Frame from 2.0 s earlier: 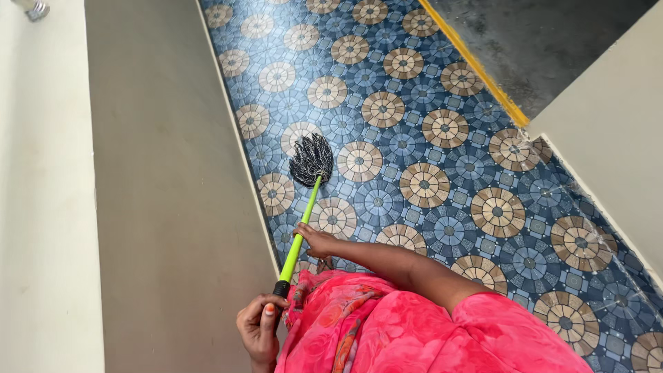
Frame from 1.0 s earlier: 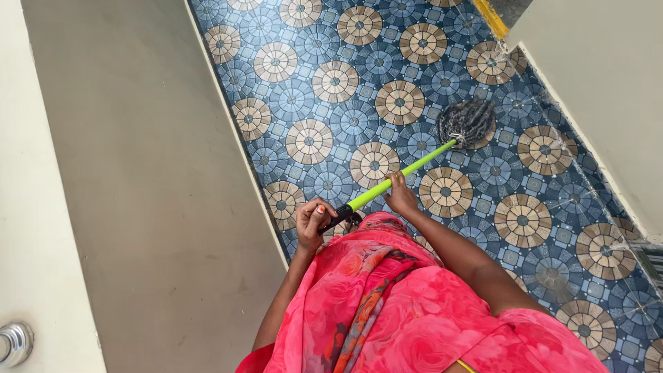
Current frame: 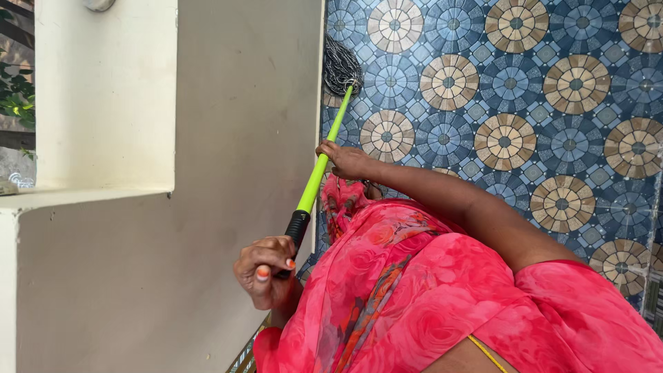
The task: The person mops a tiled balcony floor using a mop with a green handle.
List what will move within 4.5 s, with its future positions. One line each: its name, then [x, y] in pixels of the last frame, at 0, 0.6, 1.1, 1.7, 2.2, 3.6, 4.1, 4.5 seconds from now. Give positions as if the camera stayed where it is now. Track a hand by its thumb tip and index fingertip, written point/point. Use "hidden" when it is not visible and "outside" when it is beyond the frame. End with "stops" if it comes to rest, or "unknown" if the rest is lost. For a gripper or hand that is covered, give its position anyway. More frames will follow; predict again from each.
string mop with green handle: [331, 136] [454, 179] [497, 188] [405, 56] [344, 38] outside outside outside
left hand: [262, 273]/[284, 265] [365, 239]/[377, 240] [430, 175]/[433, 188] [386, 115]/[395, 122] [359, 73]/[377, 73] outside outside outside
right hand: [337, 169]/[319, 154] [415, 189]/[419, 171] [436, 183]/[466, 169] [400, 111]/[400, 76] [345, 93]/[345, 79] outside outside outside

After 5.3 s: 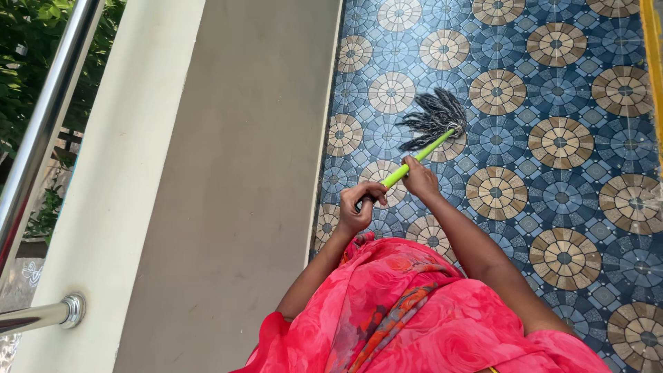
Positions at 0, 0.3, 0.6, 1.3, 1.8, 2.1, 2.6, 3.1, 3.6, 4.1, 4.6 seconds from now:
string mop with green handle: [420, 156] [512, 187] [582, 282] [530, 324] [394, 294] [320, 366] outside outside outside outside outside
left hand: [366, 198]/[384, 189] [424, 210]/[441, 211] [478, 243]/[482, 253] [432, 320]/[436, 331] outside outside outside outside outside outside outside
right hand: [403, 175]/[405, 164] [470, 201]/[481, 182] [520, 267]/[544, 248] [477, 296]/[499, 292] [381, 307]/[375, 283] [322, 365]/[313, 343] outside/[334, 360] outside outside outside/[386, 354] outside

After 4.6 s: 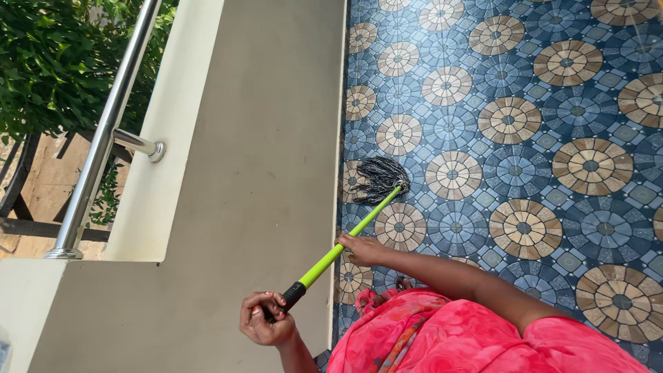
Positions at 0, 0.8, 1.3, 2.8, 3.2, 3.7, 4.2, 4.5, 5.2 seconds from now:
string mop with green handle: [352, 233] [605, 233] [651, 302] [490, 204] [633, 252] [628, 318] [477, 299] [379, 364] outside
left hand: [256, 306]/[268, 298] [481, 238]/[497, 247] [519, 284]/[535, 293] [415, 251]/[430, 253] [511, 267]/[529, 278] [470, 326]/[483, 333] outside outside outside
right hand: [352, 258]/[338, 242] [543, 249]/[548, 222] [562, 281]/[580, 268] [468, 225]/[461, 204] [567, 259]/[575, 238] [540, 306]/[559, 295] [453, 310]/[447, 289] [388, 367]/[370, 344] outside

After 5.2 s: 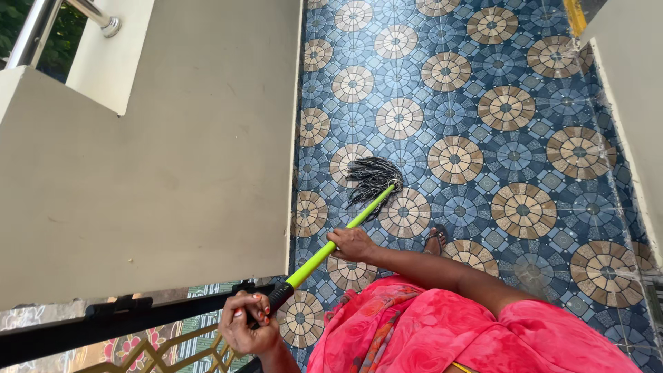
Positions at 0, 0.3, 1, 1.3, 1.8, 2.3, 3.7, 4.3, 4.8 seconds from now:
string mop with green handle: [350, 226] [431, 188] [500, 128] [407, 84] [308, 68] [286, 97] [511, 64] [582, 40] [582, 35]
left hand: [237, 309]/[253, 300] [321, 196]/[334, 196] [424, 151]/[438, 153] [376, 128]/[387, 128] [306, 100]/[300, 78] [319, 123]/[320, 112] [405, 37]/[413, 26] outside [388, 3]/outside
right hand: [331, 253]/[333, 239] [400, 206]/[405, 195] [459, 167]/[478, 140] [384, 130]/[392, 103] [308, 101]/[313, 102] [266, 128]/[287, 119] [435, 84]/[448, 88] [525, 51]/[539, 51] [531, 44]/[542, 42]

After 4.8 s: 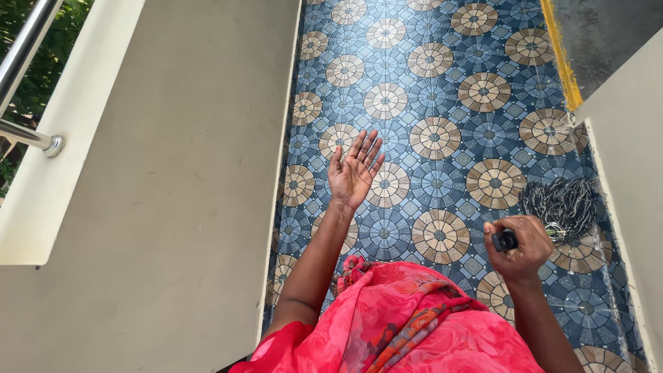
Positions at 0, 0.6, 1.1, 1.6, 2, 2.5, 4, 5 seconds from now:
string mop with green handle: [540, 229] [531, 227] [521, 238] [500, 235] [434, 191] [315, 183] [479, 240] [257, 261]
left hand: [338, 146]/[366, 131] [459, 248]/[477, 226] [463, 272]/[479, 265] [424, 289]/[420, 287] [381, 280]/[380, 276] [302, 263]/[302, 265] [375, 236]/[379, 256] [229, 350]/[240, 356]
right hand: [486, 221]/[498, 224] [464, 222]/[480, 207] [496, 258]/[511, 236] [462, 240]/[482, 230] [410, 209]/[421, 197] [318, 208]/[315, 196] [430, 253]/[459, 240] [275, 277]/[273, 259]

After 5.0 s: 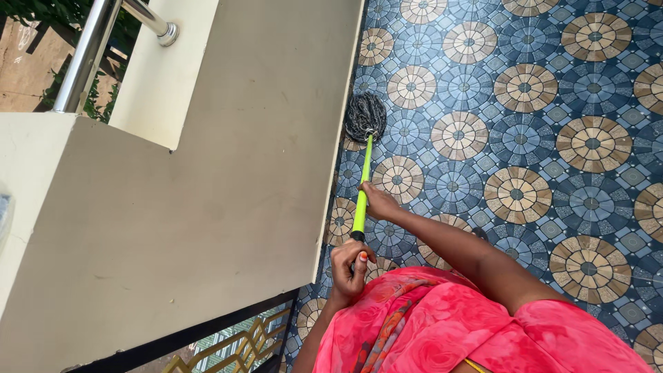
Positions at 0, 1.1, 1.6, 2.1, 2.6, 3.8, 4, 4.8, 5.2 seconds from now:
string mop with green handle: [365, 181] [465, 140] [587, 205] [476, 170] [339, 210] [629, 316] outside [373, 340] outside
left hand: [367, 252]/[370, 261] [373, 168]/[384, 182] [472, 154]/[477, 175] [403, 215]/[410, 231] [274, 281]/[294, 283] [505, 313]/[509, 327] [502, 347]/[507, 363] outside outside
right hand: [363, 207]/[362, 189] [438, 159]/[437, 148] [521, 192]/[544, 185] [442, 189]/[446, 177] [339, 233]/[331, 218] [554, 300]/[569, 287] [548, 333]/[568, 326] [375, 341]/[361, 320] outside

